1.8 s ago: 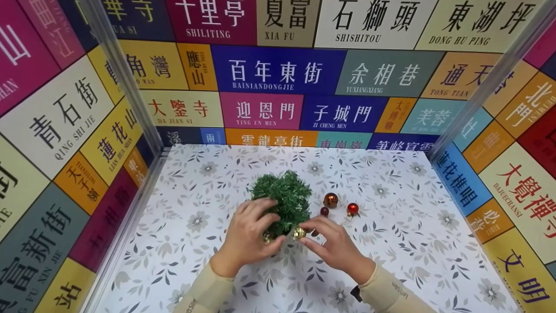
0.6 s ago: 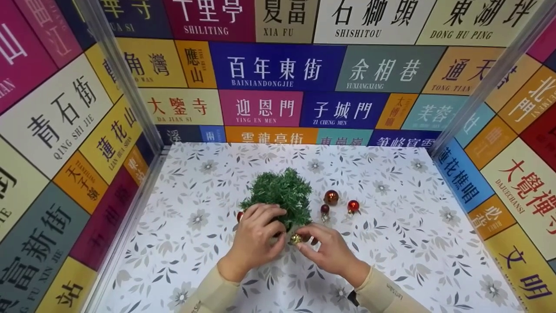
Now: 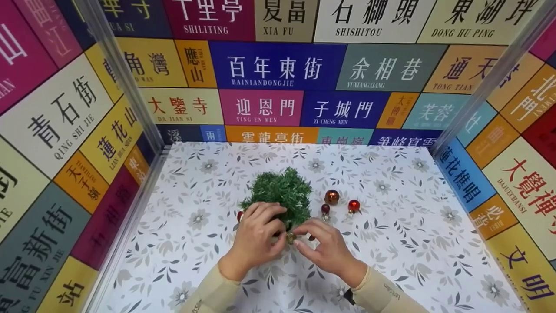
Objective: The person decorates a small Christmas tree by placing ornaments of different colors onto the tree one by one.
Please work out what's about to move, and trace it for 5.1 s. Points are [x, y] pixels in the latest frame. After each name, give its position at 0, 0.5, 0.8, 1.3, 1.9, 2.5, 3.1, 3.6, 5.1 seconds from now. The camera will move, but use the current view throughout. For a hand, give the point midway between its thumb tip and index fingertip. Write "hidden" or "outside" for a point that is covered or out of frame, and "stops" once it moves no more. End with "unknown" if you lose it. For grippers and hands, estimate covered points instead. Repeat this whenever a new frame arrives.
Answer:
left hand: [287, 226] [288, 225] [286, 223] [284, 218] [284, 215] [283, 216] [282, 217] [290, 216] [287, 213]
right hand: [300, 232] [294, 229] [297, 224] [297, 219] [297, 220] [296, 223] [295, 224] [305, 226] [359, 201]

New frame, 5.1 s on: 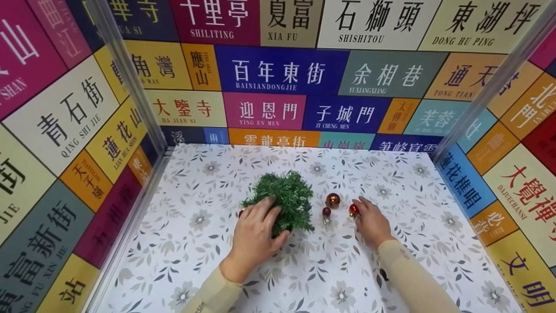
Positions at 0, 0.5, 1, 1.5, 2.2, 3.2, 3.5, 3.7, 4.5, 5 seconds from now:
shiny red ball ornament: [354, 210] [354, 211] [355, 211] [355, 211] [356, 212] [356, 211] [356, 210] [356, 211] [339, 212] [319, 221]
left hand: [289, 214] [285, 213] [283, 214] [279, 213] [271, 212] stops
right hand: [360, 204] [358, 204] [359, 205] [359, 205] [359, 205] [359, 205] [359, 205] [359, 204] [341, 208] [322, 217]

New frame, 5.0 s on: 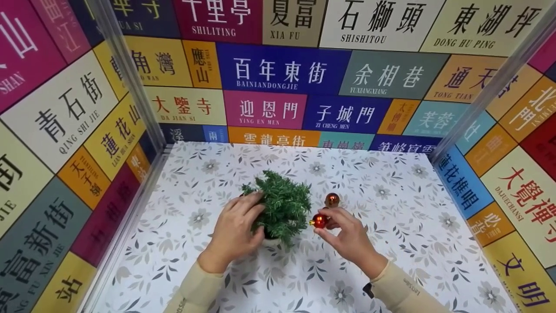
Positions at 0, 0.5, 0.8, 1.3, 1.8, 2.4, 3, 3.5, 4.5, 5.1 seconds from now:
shiny red ball ornament: [320, 221] [308, 224] [304, 226] [300, 229] [296, 240] [297, 245] [284, 254] [284, 250] stops
left hand: [268, 211] [277, 216] [288, 229] [295, 235] [283, 231] [283, 231] [285, 230] [286, 228] stops
right hand: [322, 217] [311, 222] [307, 223] [303, 227] [298, 237] [295, 237] [293, 237] [293, 234] [296, 227] [295, 234]

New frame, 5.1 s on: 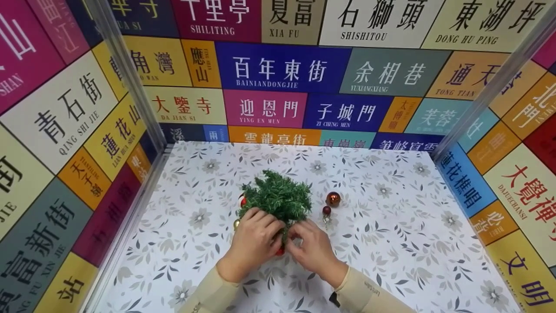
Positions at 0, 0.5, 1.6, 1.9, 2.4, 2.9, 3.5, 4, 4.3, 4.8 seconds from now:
left hand: [286, 223] [286, 224] [277, 212] [277, 212] [275, 212] [270, 210] [267, 208] stops
right hand: [295, 234] [296, 232] [341, 227] [343, 217] [335, 206] stops

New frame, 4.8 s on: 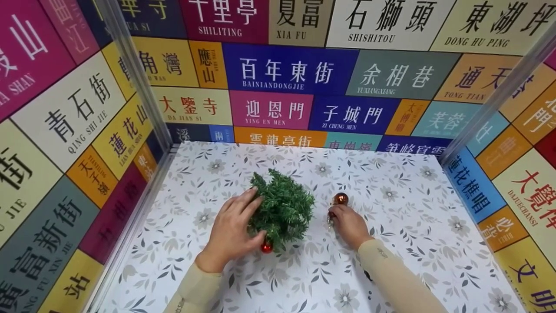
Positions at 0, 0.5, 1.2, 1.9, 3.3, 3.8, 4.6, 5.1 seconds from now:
small dark burgundy ball ornament: [332, 214] [332, 215] [331, 218] [325, 228] [302, 236] [298, 239] stops
left hand: [269, 209] [269, 209] [269, 209] [269, 210] [272, 214] [289, 240] [294, 244] [286, 235]
right hand: [336, 209] [337, 210] [336, 214] [329, 226] [307, 233] [303, 238] stops

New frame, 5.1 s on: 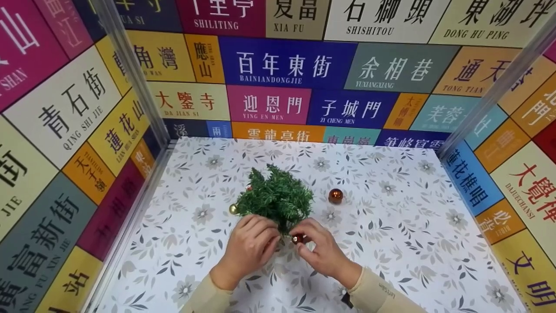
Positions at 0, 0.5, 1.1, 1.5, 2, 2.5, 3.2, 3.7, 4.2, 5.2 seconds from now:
small dark burgundy ball ornament: [297, 238] [296, 243] [288, 249] [283, 253] [281, 254] [279, 256] [276, 251] [276, 249] [275, 248] hidden
left hand: [285, 230] [285, 230] [282, 235] [279, 239] [287, 247] [283, 241] [274, 242] [274, 239] [271, 236] [277, 235]
right hand: [300, 234] [295, 237] [291, 242] [289, 244] [288, 244] [288, 243] [287, 243] [287, 240] [286, 239] [291, 241]

